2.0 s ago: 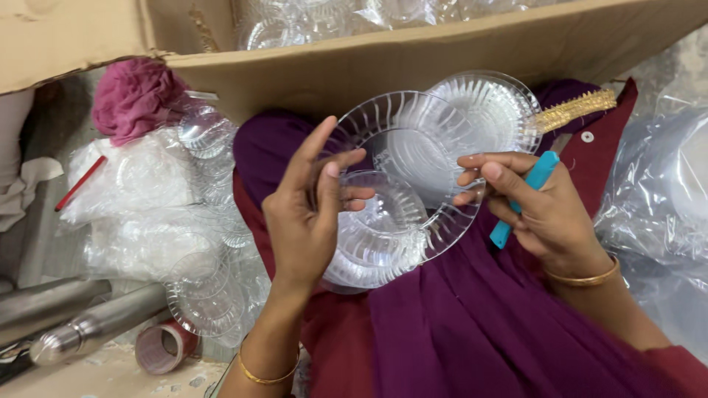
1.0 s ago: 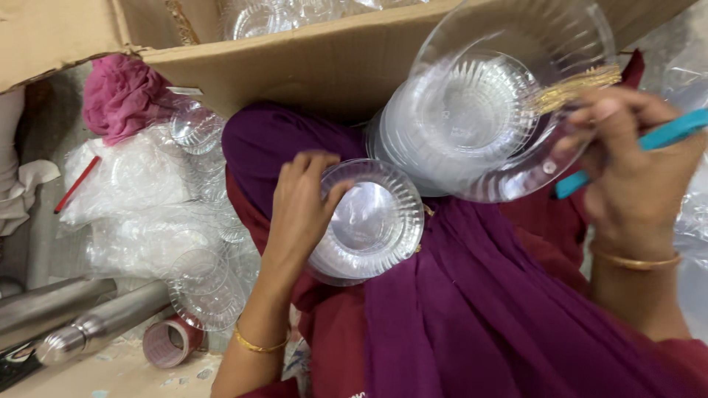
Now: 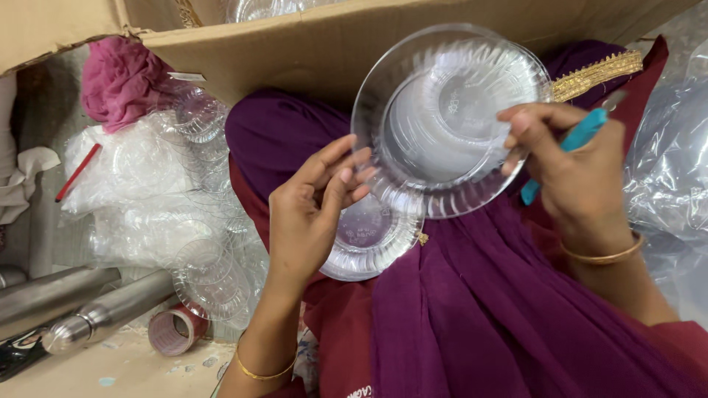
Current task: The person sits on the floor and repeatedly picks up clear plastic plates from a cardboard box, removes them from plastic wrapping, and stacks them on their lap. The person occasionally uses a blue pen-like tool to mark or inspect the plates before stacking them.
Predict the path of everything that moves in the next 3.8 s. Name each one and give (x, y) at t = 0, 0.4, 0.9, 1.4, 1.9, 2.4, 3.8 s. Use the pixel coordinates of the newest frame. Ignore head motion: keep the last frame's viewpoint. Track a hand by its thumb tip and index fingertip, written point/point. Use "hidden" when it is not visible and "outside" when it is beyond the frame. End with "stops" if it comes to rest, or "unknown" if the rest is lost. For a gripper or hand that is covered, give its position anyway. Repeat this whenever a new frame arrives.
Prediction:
blue cutter knife: (568, 149) (612, 135) (482, 161) (524, 158) (580, 133) (515, 152) (547, 123)
clear plastic plate: (448, 122) (489, 91) (484, 98) (484, 98) hidden hidden hidden
clear plastic plate: (361, 221) (363, 215) (349, 167) (396, 130) (487, 98) (485, 99) hidden
clear plastic plate: hidden hidden (355, 221) (355, 221) (333, 166) (384, 125) (432, 114)
left hand: (346, 168)/(348, 136) (335, 188)/(320, 162) (274, 158)/(278, 135) (290, 156)/(297, 131) (270, 157)/(272, 145) (305, 152)/(309, 140) (393, 141)/(399, 96)
right hand: (520, 119)/(507, 118) (563, 93)/(553, 97) (431, 163)/(419, 148) (479, 141)/(468, 134) (527, 112)/(522, 102) (463, 135)/(449, 133) (492, 216)/(529, 136)

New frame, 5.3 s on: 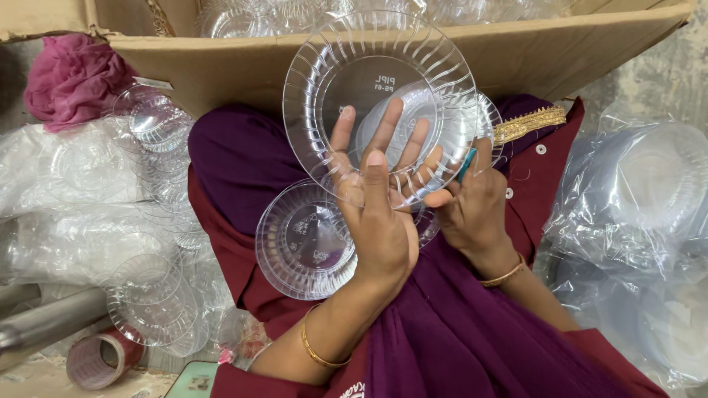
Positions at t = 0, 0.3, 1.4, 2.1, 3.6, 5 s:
blue cutter knife: (466, 166) (461, 170) (479, 158) (480, 158) (522, 159) (418, 186)
clear plastic plate: (379, 108) (377, 106) (394, 99) (398, 95) (432, 136) hidden
clear plastic plate: (314, 239) (314, 239) (314, 239) (314, 239) (331, 206) (445, 133)
left hand: (373, 152)/(350, 110) (379, 152)/(354, 108) (397, 149)/(371, 98) (408, 144)/(373, 96) (298, 167)/(295, 159) (235, 158)/(235, 154)
right hand: (430, 201)/(456, 149) (413, 210)/(454, 158) (430, 205)/(466, 129) (422, 197)/(470, 139) (497, 153)/(507, 146) (387, 190)/(382, 168)

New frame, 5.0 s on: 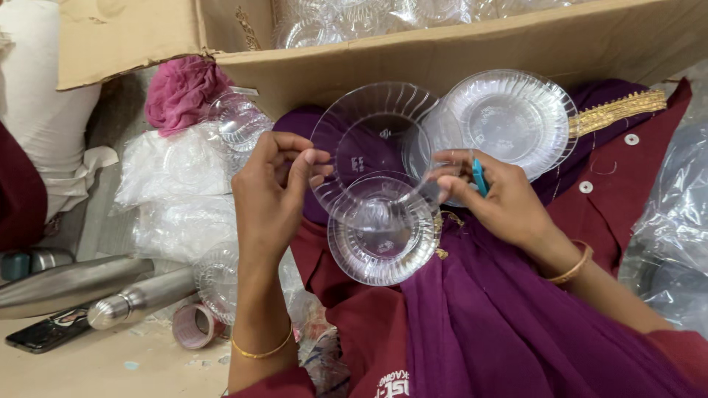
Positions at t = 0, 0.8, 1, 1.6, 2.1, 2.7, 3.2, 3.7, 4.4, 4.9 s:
blue cutter knife: (479, 178) (515, 179) (519, 176) (627, 143) (465, 149) (508, 142) (624, 138) (532, 177) (619, 174) (592, 220)
clear plastic plate: (385, 155) (273, 125) (242, 128) (508, 130) (508, 127) (508, 127) hidden hidden hidden hidden
clear plastic plate: (383, 230) (383, 230) (383, 230) (355, 200) (364, 158) (402, 87) (510, 90) (539, 122) stops
clear plastic plate: hidden hidden hidden hidden (374, 232) (374, 232) (382, 229) (390, 179) (506, 133) (459, 251)
left hand: (307, 153)/(307, 150) (185, 160)/(172, 160) (139, 169)/(119, 162) (308, 158)/(305, 159) (309, 172)/(295, 168) (334, 148)/(307, 103) (366, 188)/(355, 162) (335, 136)/(338, 129) (385, 143)/(392, 120) (444, 160)/(470, 145)
right hand: (446, 182)/(441, 161) (472, 169)/(464, 164) (475, 169)/(482, 129) (584, 129)/(596, 117) (424, 141)/(414, 128) (477, 117)/(460, 120) (588, 94)/(576, 86) (495, 179)/(487, 154) (580, 142)/(569, 133) (593, 231)/(563, 205)

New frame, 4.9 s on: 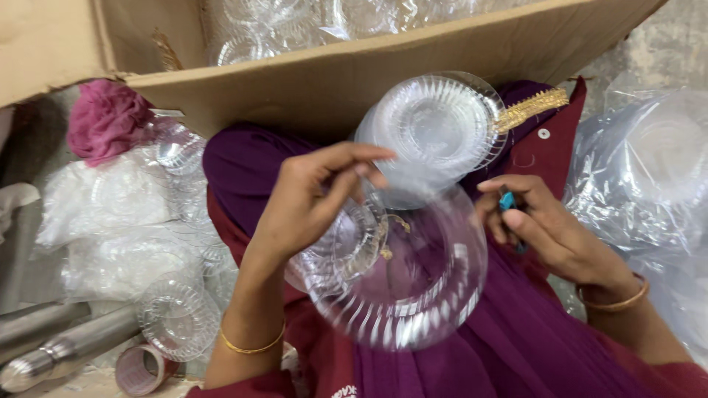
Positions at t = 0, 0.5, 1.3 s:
blue cutter knife: (510, 210) (494, 219) (491, 237)
clear plastic plate: (393, 254) (424, 297) (425, 308)
left hand: (366, 167)/(390, 150) (443, 206)/(455, 217) (449, 222)/(461, 231)
right hand: (511, 220)/(485, 199) (546, 313)/(501, 234) (548, 329)/(500, 245)

